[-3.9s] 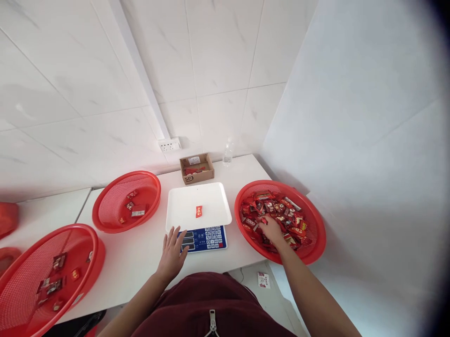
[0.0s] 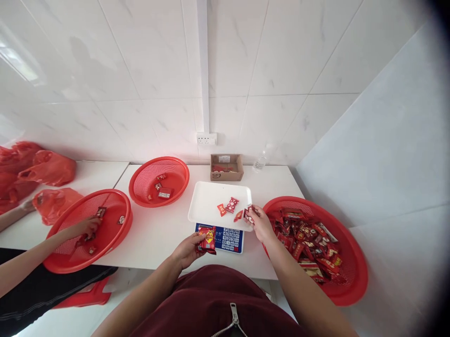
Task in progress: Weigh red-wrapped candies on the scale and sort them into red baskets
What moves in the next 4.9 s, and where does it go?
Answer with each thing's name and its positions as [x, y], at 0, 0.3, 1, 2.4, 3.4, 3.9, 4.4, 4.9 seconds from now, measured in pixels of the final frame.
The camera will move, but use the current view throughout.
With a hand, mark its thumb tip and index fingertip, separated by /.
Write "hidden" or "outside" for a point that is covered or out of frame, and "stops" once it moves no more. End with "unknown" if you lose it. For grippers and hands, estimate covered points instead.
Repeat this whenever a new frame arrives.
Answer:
large red and yellow candy packet: [207, 240] [202, 242] [202, 242] [213, 210] stops
small red candy: [239, 215] [229, 217] stops
dark red candy bar with white lettering: [250, 214] [249, 218] [239, 210] stops
left hand: [206, 234]/[206, 234] [200, 237]/[200, 237] [201, 236]/[201, 236] [200, 246]/[199, 245] [180, 238]/[184, 239] unknown
right hand: [249, 208]/[251, 207] [247, 211]/[250, 208] [241, 216]/[245, 207] [263, 249]/[265, 242] [263, 249]/[269, 242] [231, 232]/[231, 220] [236, 229]/[233, 225] [259, 227]/[263, 217]

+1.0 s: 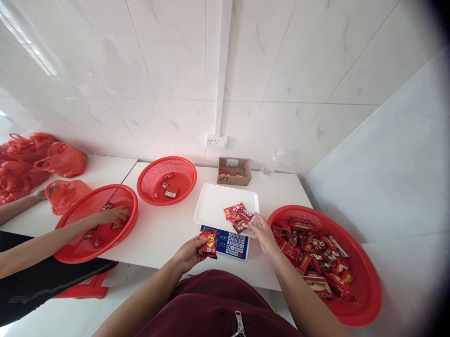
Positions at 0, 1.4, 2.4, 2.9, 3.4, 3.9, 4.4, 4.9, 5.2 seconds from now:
large red and yellow candy packet: [208, 244] [220, 212] stops
left hand: [208, 238]/[207, 238] [206, 248]/[204, 247] [188, 239]/[190, 240] unknown
right hand: [248, 221]/[253, 212] [270, 258]/[271, 251] [269, 257]/[275, 250] [238, 236]/[237, 225] [243, 234]/[239, 230] [267, 234]/[271, 224] [229, 219]/[233, 208] [220, 214]/[223, 202] [243, 211]/[246, 201]

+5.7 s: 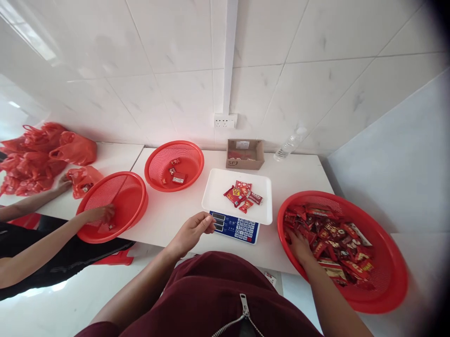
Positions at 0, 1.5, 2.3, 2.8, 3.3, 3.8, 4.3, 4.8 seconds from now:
red plastic basket: [112, 206] [112, 206] [112, 206] [110, 206] [117, 225] [147, 208] [173, 193] [174, 196]
red plastic basket: [174, 166] [174, 166] [174, 166] [174, 166] [172, 168] [152, 164] [133, 160] [133, 160]
left hand: [213, 215]/[216, 224] [222, 247]/[222, 246] [166, 212]/[169, 203] [137, 198]/[148, 184] [146, 193]/[152, 187] unknown
right hand: [289, 241]/[285, 230] [308, 234]/[307, 230] [285, 231]/[294, 233] [285, 224]/[296, 224] [281, 231]/[290, 230] [281, 238]/[291, 237] [255, 220]/[262, 216] [246, 207]/[244, 202]

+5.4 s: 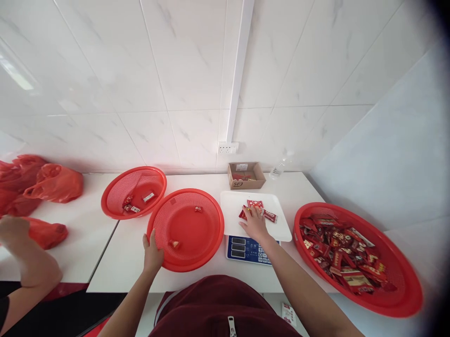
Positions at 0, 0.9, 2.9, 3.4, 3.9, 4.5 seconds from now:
red plastic basket: [186, 229] [186, 233] [187, 206] stops
large red and yellow candy packet: [246, 214] [183, 212] stops
red candy with white dots: [255, 204] [251, 205] [186, 199] stops
left hand: [160, 248]/[153, 230] [159, 249]/[152, 232] [160, 234]/[159, 231] [225, 258]/[225, 255] [236, 250]/[237, 247] [240, 251]/[241, 249]
right hand: [241, 222]/[242, 208] [250, 208]/[254, 201] [306, 247]/[315, 237] unknown

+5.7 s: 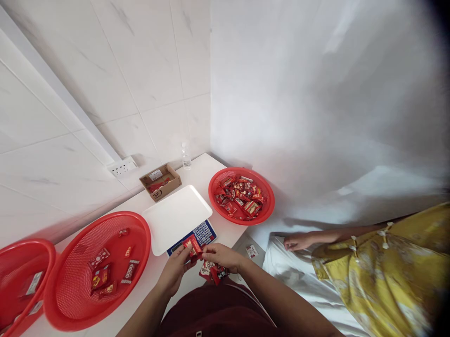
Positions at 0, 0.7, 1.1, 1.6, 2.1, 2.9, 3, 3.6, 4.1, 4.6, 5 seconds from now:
red candy with pale lettering: [192, 246] hidden hidden [193, 268] [173, 230] [174, 224] stops
red candy with round white logo: [207, 269] [202, 253] [200, 254] [196, 252] [201, 249] [186, 215] stops
red and black candy: [218, 273] [215, 265] [213, 266] [217, 269] [217, 267] [210, 265] [209, 261] [198, 256] [168, 252] [161, 230] [159, 228]
slim red candy stick: hidden hidden hidden hidden hidden hidden hidden hidden [213, 240] [209, 242] [192, 255]
left hand: [192, 243]/[196, 243] [205, 254]/[206, 250] [205, 255]/[206, 253] [196, 251]/[198, 249] [174, 232]/[161, 228] [180, 225]/[175, 223] [184, 230]/[182, 228] [199, 248]/[200, 250] [175, 244]/[173, 249] [171, 235]/[162, 225] [193, 252]/[192, 256]
right hand: [200, 256]/[201, 261] [201, 240]/[204, 246] [199, 242]/[204, 248] [201, 246]/[205, 250] [203, 244]/[205, 246] [201, 241]/[204, 247] [202, 236]/[204, 243] [198, 236]/[194, 232] [208, 243]/[214, 227] [204, 246]/[203, 242] [193, 263]/[196, 257]

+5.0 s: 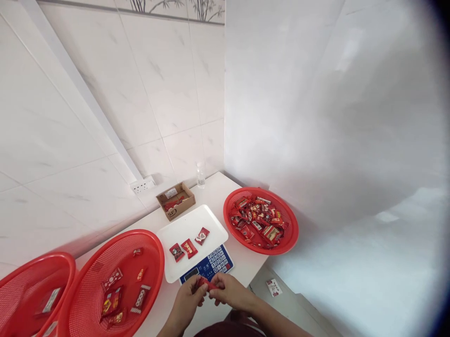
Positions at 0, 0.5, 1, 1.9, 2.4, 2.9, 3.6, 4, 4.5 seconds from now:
slim red candy stick: [207, 285] [204, 279] [205, 281] [189, 228] stops
left hand: [210, 282]/[208, 286] [200, 270]/[199, 281] [198, 272]/[197, 289] [184, 286]/[185, 294] [182, 289]/[183, 297] [187, 285]/[187, 295] [189, 280]/[190, 290] [192, 280]/[191, 290] [193, 282]/[192, 291]
right hand: [210, 295]/[212, 288] [209, 278]/[215, 282] [208, 268]/[217, 280] [201, 249]/[197, 238] [184, 259]/[178, 250] [261, 228]/[264, 216] [245, 234]/[246, 221] [247, 233]/[245, 227] [254, 209]/[257, 210]

